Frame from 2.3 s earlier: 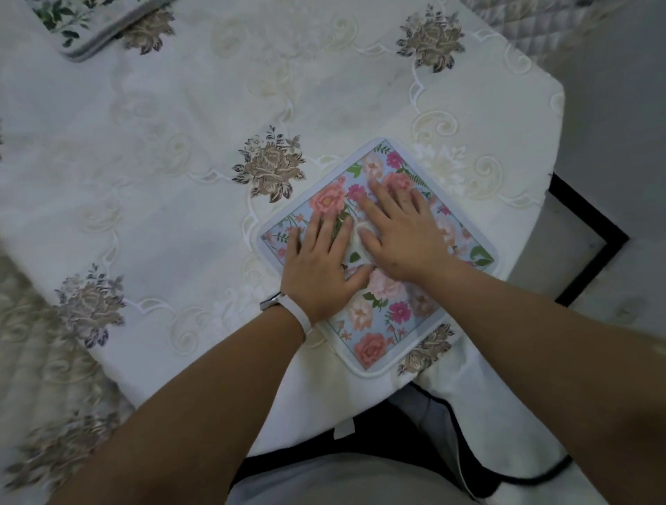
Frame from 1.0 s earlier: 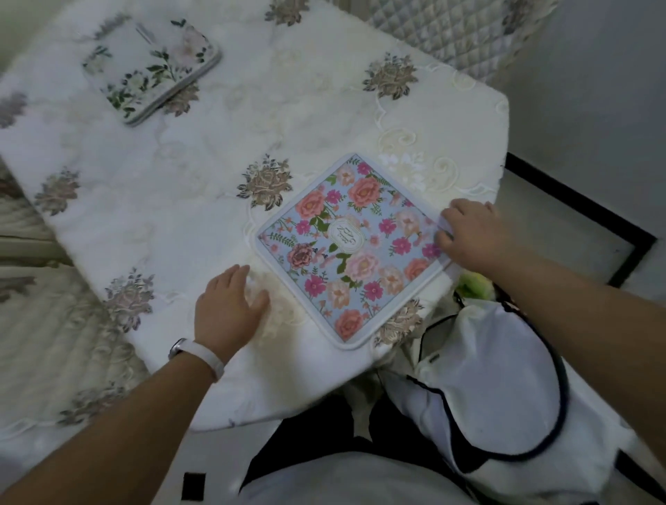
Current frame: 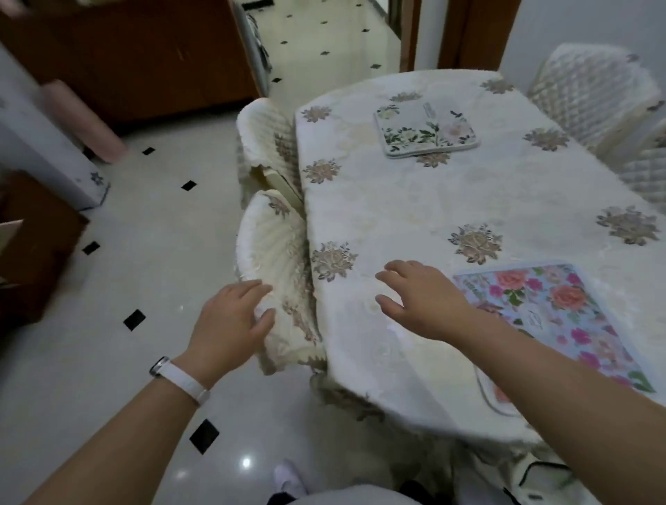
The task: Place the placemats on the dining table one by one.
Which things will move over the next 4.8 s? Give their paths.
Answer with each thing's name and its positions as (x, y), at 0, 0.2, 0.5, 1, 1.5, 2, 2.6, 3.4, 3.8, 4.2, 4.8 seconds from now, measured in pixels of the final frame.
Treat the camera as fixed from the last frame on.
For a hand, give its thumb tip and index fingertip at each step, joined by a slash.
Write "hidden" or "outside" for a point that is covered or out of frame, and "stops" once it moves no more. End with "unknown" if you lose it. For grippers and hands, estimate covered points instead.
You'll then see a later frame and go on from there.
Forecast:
left hand: (271, 311)/(267, 294) (169, 338)/(174, 319) (55, 366)/(73, 345) (41, 325)/(62, 311) (86, 232)/(92, 230) (110, 179)/(119, 178) (152, 117)/(166, 116) (256, 74)/(269, 75) (301, 83)/(315, 87) (353, 87)/(368, 95) (388, 105)/(397, 103)
right hand: (380, 296)/(382, 280) (268, 304)/(274, 282) (142, 316)/(150, 291) (106, 286)/(130, 277) (131, 205)/(145, 203) (144, 158)/(163, 159) (174, 119)/(190, 115) (279, 83)/(293, 81) (317, 102)/(333, 105) (358, 117)/(373, 123) (392, 141)/(404, 148)

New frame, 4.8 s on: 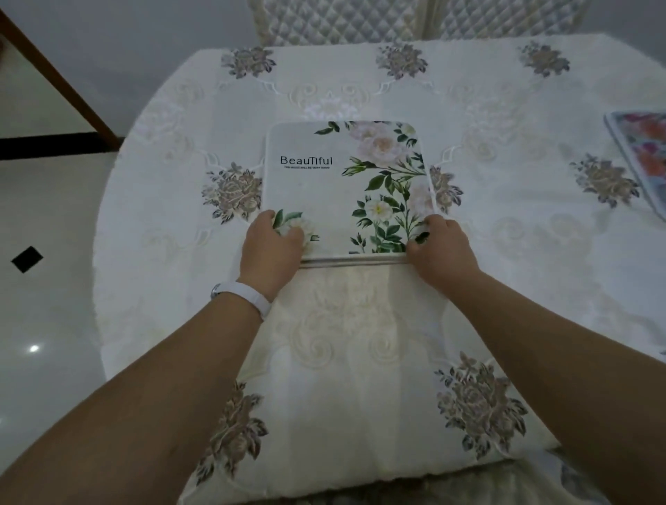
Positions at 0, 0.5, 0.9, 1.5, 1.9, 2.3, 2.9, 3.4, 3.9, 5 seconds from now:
white floral placemat with "Beautiful" text: (349, 191) (355, 205) (361, 275) (527, 375) outside outside outside outside outside outside
left hand: (294, 228)/(271, 211) (284, 252)/(279, 235) (290, 325)/(281, 310) (404, 406)/(398, 389) outside/(621, 499) outside outside outside (637, 390)/(629, 376) (626, 260)/(602, 232)
right hand: (414, 241)/(426, 226) (441, 246)/(442, 234) (461, 325)/(460, 319) (665, 465)/outside outside outside outside outside outside (633, 274)/(615, 241)

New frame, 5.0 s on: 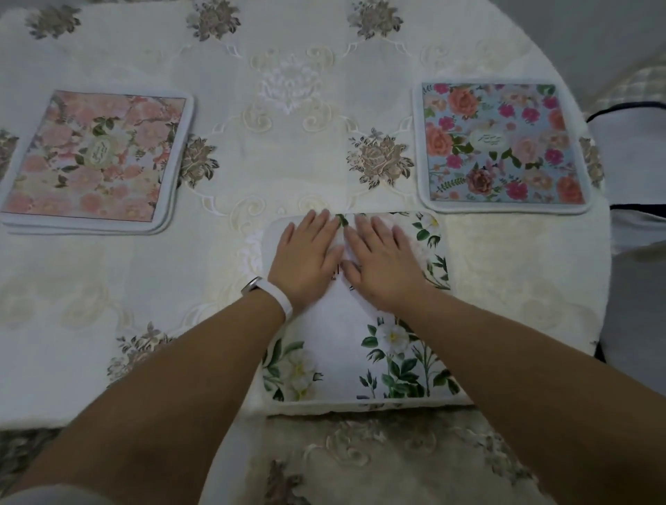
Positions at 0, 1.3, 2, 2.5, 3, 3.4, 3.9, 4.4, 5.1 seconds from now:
left hand: (338, 244)/(335, 214) (340, 312)/(344, 275) (308, 345)/(295, 303) (332, 369)/(328, 320) (236, 371)/(224, 332) (188, 435)/(184, 392) outside outside outside
right hand: (345, 258)/(349, 224) (349, 315)/(356, 278) (391, 338)/(408, 300) (369, 353)/(374, 309) (423, 345)/(430, 314) (341, 360)/(333, 316) (129, 497)/(107, 435) outside outside

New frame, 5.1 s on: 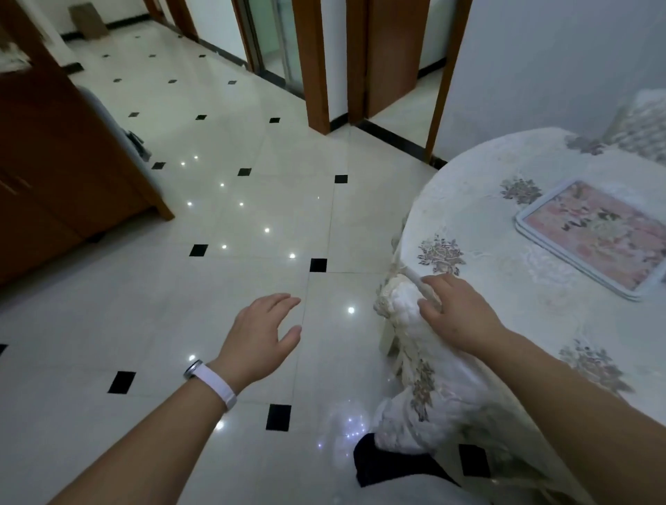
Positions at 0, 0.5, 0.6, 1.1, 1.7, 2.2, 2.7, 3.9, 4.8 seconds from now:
pink floral placemat: (596, 235) (596, 235) (596, 235) (596, 235) (596, 235) (598, 231) (591, 229) (440, 152) (351, 109)
left hand: (298, 326)/(295, 303) (374, 238)/(371, 229) (393, 240)/(391, 232) (468, 230)/(469, 228) (525, 201)/(522, 202) (544, 203)/(541, 202) (537, 206)/(544, 203) (389, 143)/(391, 138) (305, 102)/(308, 98)
right hand: (422, 301)/(423, 279) (446, 253)/(446, 243) (457, 251)/(458, 241) (509, 256)/(521, 249) (595, 264)/(619, 271) (620, 260)/(645, 273) (624, 271)/(641, 270) (479, 174)/(489, 167) (373, 118)/(381, 110)

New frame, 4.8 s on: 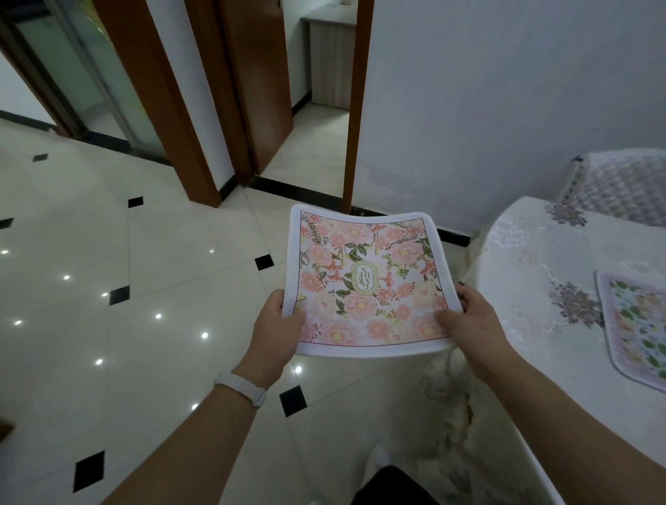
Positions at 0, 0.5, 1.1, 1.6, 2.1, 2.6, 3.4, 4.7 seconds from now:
pink floral placemat: (366, 279) (363, 203) (407, 128) (413, 90) (464, 82) (555, 72) (641, 87) outside
left hand: (301, 307)/(306, 300) (312, 229)/(315, 222) (362, 149)/(366, 143) (378, 105)/(383, 98) (430, 90)/(435, 85) (519, 77)/(525, 73) (604, 93)/(609, 92) outside
right hand: (439, 314)/(440, 292) (410, 234)/(408, 223) (444, 165)/(446, 156) (442, 122)/(446, 118) (479, 122)/(483, 118) (563, 115)/(567, 110) (636, 125)/(648, 123) outside

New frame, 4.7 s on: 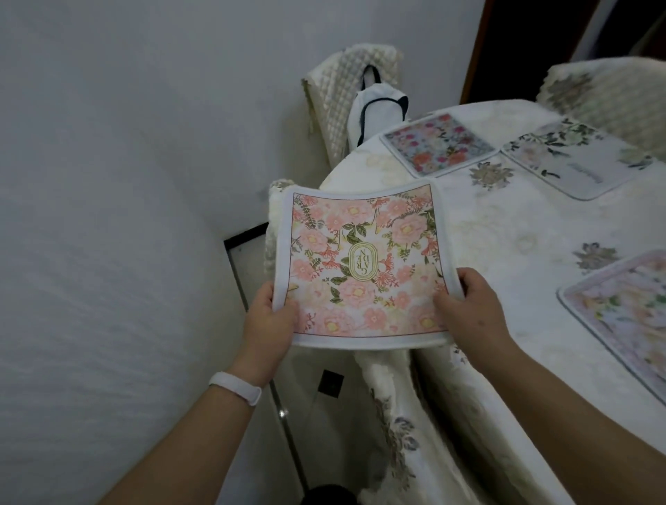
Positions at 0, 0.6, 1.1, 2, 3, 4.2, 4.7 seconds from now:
pink floral placemat: (363, 264) (400, 196) (405, 178) (404, 227) (415, 233) stops
left hand: (294, 298)/(299, 288) (338, 195)/(344, 187) (349, 166)/(353, 162) (359, 203)/(363, 200) (374, 200)/(381, 192) (409, 193)/(419, 180) (409, 217)/(424, 212)
right hand: (440, 294)/(438, 279) (437, 232)/(441, 224) (413, 222)/(417, 220) (408, 265)/(412, 265) (428, 274)/(451, 275) (477, 241)/(503, 247) (418, 225)/(435, 220)

